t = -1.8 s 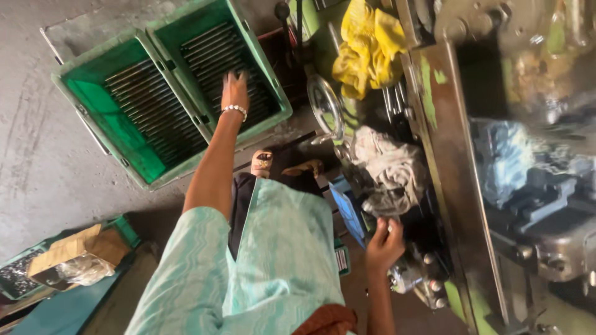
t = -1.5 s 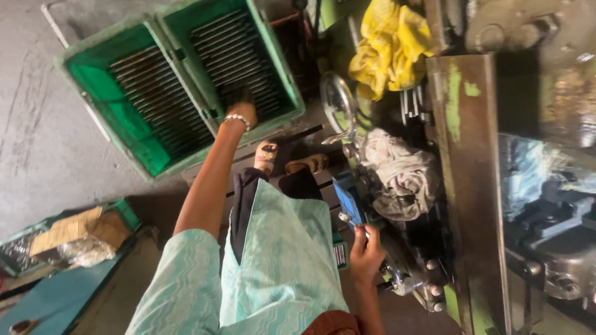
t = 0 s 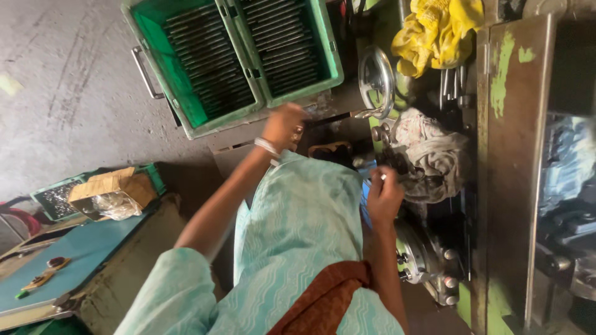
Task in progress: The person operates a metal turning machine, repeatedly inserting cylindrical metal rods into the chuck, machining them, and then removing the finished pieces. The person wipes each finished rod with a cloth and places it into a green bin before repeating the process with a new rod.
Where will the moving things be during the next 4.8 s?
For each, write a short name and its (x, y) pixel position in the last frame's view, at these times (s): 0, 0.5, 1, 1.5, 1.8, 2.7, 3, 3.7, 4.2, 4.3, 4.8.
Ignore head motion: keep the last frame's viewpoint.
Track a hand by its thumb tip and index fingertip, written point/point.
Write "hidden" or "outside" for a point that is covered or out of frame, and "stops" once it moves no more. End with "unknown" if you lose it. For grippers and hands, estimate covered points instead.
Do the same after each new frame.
steel rod: hidden hidden hidden (473, 241) (455, 235) (427, 217) (417, 211) (386, 218) (403, 221) (409, 218) (436, 226)
round metal clamp collar: hidden hidden (465, 241) (521, 216) (503, 217) (481, 191) (438, 176) (396, 186) (419, 186) (429, 184) (469, 194)
metal hex key: (382, 177) (446, 205) (484, 223) (528, 243) (514, 247) (510, 238) (452, 217) (425, 216) (445, 216) (452, 213) (482, 221)
crumpled grey-white cloth: (426, 154) (426, 154) (426, 154) (426, 154) (426, 154) (426, 154) (426, 154) (426, 154) (437, 149) (444, 150) (460, 161)
left hand: (297, 119)/(302, 113) (438, 175)/(421, 192) (462, 254)/(477, 228) (527, 212)/(486, 227) (508, 206)/(476, 229) (495, 214)/(469, 200) (439, 203)/(425, 186) (403, 206)/(380, 198) (427, 196)/(406, 200) (437, 192)/(412, 198) (483, 199)/(445, 208)
right hand: (379, 172)/(380, 170) (447, 205)/(452, 202) (465, 233)/(456, 234) (534, 255)/(533, 255) (503, 253)/(524, 261) (510, 237)/(506, 248) (464, 168)/(492, 186) (476, 162)/(482, 162) (456, 169)/(458, 165) (447, 177)/(452, 168) (442, 168)/(458, 160)

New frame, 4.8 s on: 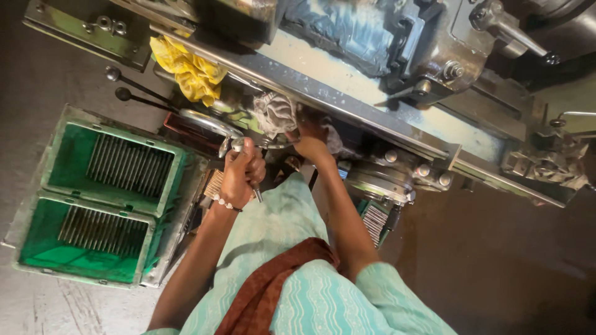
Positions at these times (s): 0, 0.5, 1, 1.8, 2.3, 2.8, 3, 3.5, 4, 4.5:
steel rod: (250, 179) (297, 161) (338, 124) (397, 72) (355, 24) (348, 27) (343, 28) (348, 36) (361, 10) (355, 13)
round metal clamp collar: (238, 144) (298, 122) (365, 79) (426, 27) outside outside outside outside (333, 2) (328, 6)
metal hex key: (276, 146) (329, 131) (387, 100) hidden hidden hidden hidden hidden hidden hidden
steel lever with black knob: (520, 37) (520, 37) (520, 37) (520, 37) (493, 45) (490, 48) (490, 46) (491, 45) (478, 54) (485, 48)
crumpled grey-white cloth: (291, 118) (310, 111) stops
left hand: (246, 138)/(244, 163) (308, 121)/(294, 143) (388, 94)/(359, 107) (427, 31)/(416, 45) outside outside/(353, 1) (353, 1)/(350, 5) (359, 5)/(357, 10) outside outside
right hand: (287, 133)/(294, 118) (335, 134)/(337, 127) (394, 103)/(391, 108) (475, 44)/(463, 60) (514, 58)/(523, 56) (512, 62)/(517, 62) (513, 61)/(517, 61) (512, 60)/(521, 62) (501, 71)/(508, 72) (507, 64)/(515, 65)

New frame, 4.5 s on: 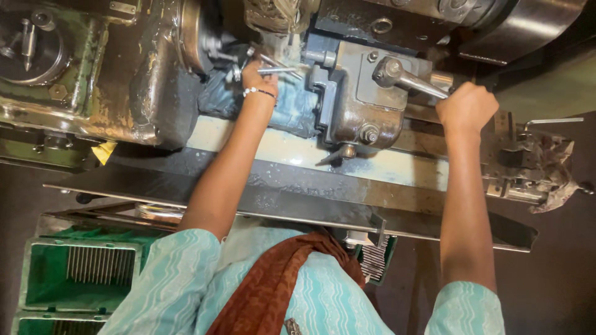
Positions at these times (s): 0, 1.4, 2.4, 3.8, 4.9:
steel rod: (278, 65) (233, 87) hidden hidden (130, 261)
round metal clamp collar: (236, 73) (233, 55) hidden hidden hidden
round metal clamp collar: (252, 52) (234, 75) (140, 302) (98, 312) hidden
metal hex key: hidden hidden (185, 258) (141, 299) hidden
steel lever with black knob: (421, 86) (429, 96) hidden hidden hidden
left hand: (258, 59)/(259, 53) (250, 80)/(243, 77) (167, 261)/(166, 266) (139, 288)/(147, 285) (159, 259)/(154, 247)
right hand: (450, 103)/(461, 102) (471, 255)/(475, 252) (197, 248)/(192, 252) (140, 299)/(140, 291) (262, 312)/(265, 308)

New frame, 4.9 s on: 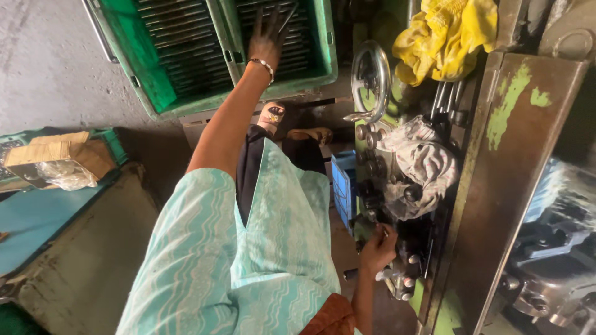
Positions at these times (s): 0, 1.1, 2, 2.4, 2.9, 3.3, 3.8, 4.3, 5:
steel rod: hidden hidden (366, 178) hidden hidden hidden (445, 241) hidden hidden
round metal clamp collar: hidden hidden (414, 159) (454, 186) (462, 254) (424, 265) (500, 214) (524, 224) (574, 268)
metal hex key: hidden hidden (434, 192) (455, 214) (470, 219) (484, 224) (502, 230) (501, 241) outside
left hand: (277, 42)/(286, 25) (219, 41)/(220, 25) (410, 157)/(398, 168) (451, 189)/(437, 196) (457, 269)/(476, 239) (413, 275)/(441, 250) (502, 209)/(455, 226) (536, 252)/(522, 207) (570, 307)/(515, 267)
right hand: (379, 225)/(381, 225) (371, 225)/(374, 223) (435, 188)/(436, 184) (454, 213)/(464, 214) (478, 255)/(457, 246) (419, 235)/(412, 240) (507, 245)/(518, 251) (494, 244)/(506, 249) outside

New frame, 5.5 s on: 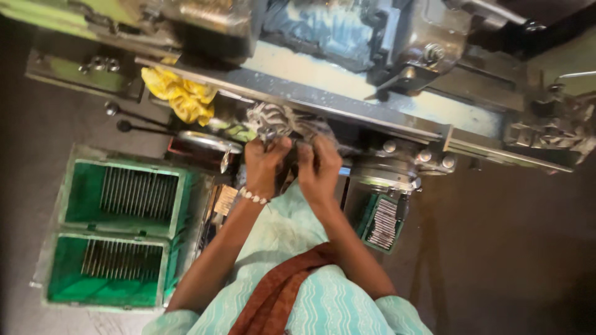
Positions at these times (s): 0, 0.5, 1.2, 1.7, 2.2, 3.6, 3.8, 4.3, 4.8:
steel rod: hidden hidden hidden outside outside outside outside outside (347, 24)
steel rod: hidden hidden hidden hidden (422, 14) (345, 13) (349, 17) (371, 1) (363, 6)
round metal clamp collar: hidden hidden hidden outside outside outside outside outside (318, 8)
round metal clamp collar: (267, 137) (309, 108) (370, 63) (390, 25) (395, 10) hidden hidden hidden (331, 3)
metal hex key: (299, 142) (342, 124) (398, 76) (421, 39) (459, 31) hidden hidden hidden hidden
steel lever with black knob: (503, 11) (503, 11) (503, 11) (503, 11) (503, 11) (477, 24) stops
left hand: (288, 140)/(281, 151) (326, 108)/(317, 131) (383, 61)/(373, 84) (406, 24)/(393, 47) (400, 11)/(396, 27) (330, 6)/(328, 10) (334, 8)/(330, 13) outside (335, 3)/(336, 0)
right hand: (304, 142)/(309, 150) (346, 123)/(342, 125) (403, 75)/(399, 83) (429, 33)/(421, 45) (468, 24)/(456, 38) (492, 40)/(500, 39) (495, 38)/(499, 35) (493, 39)/(502, 39) (490, 46)/(498, 47)

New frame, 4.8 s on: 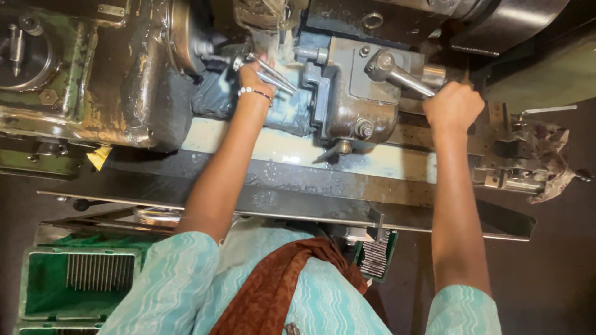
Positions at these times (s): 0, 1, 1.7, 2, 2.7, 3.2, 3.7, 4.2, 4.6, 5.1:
steel rod: (272, 80) (254, 51) (245, 81) (225, 123) (163, 252) outside (136, 328) (156, 298) hidden hidden
steel rod: (274, 73) hidden (258, 40) (258, 40) hidden hidden hidden hidden hidden hidden
round metal clamp collar: (238, 63) (220, 61) (214, 64) (144, 101) (138, 321) outside hidden hidden hidden hidden
round metal clamp collar: (251, 57) hidden (230, 39) hidden hidden hidden hidden hidden hidden hidden
metal hex key: hidden hidden hidden hidden (163, 314) (156, 326) outside hidden hidden hidden
left hand: (255, 57)/(257, 52) (236, 44)/(241, 39) (222, 48)/(231, 53) (163, 117)/(139, 108) (145, 312)/(151, 316) outside (157, 307)/(177, 316) (163, 295)/(161, 286) (178, 286)/(180, 279) outside
right hand: (435, 100)/(446, 99) (426, 106)/(438, 106) (416, 232)/(417, 229) (355, 208)/(356, 211) (170, 304)/(166, 314) outside outside (264, 312)/(268, 307) (296, 334)/(297, 331) outside/(299, 333)

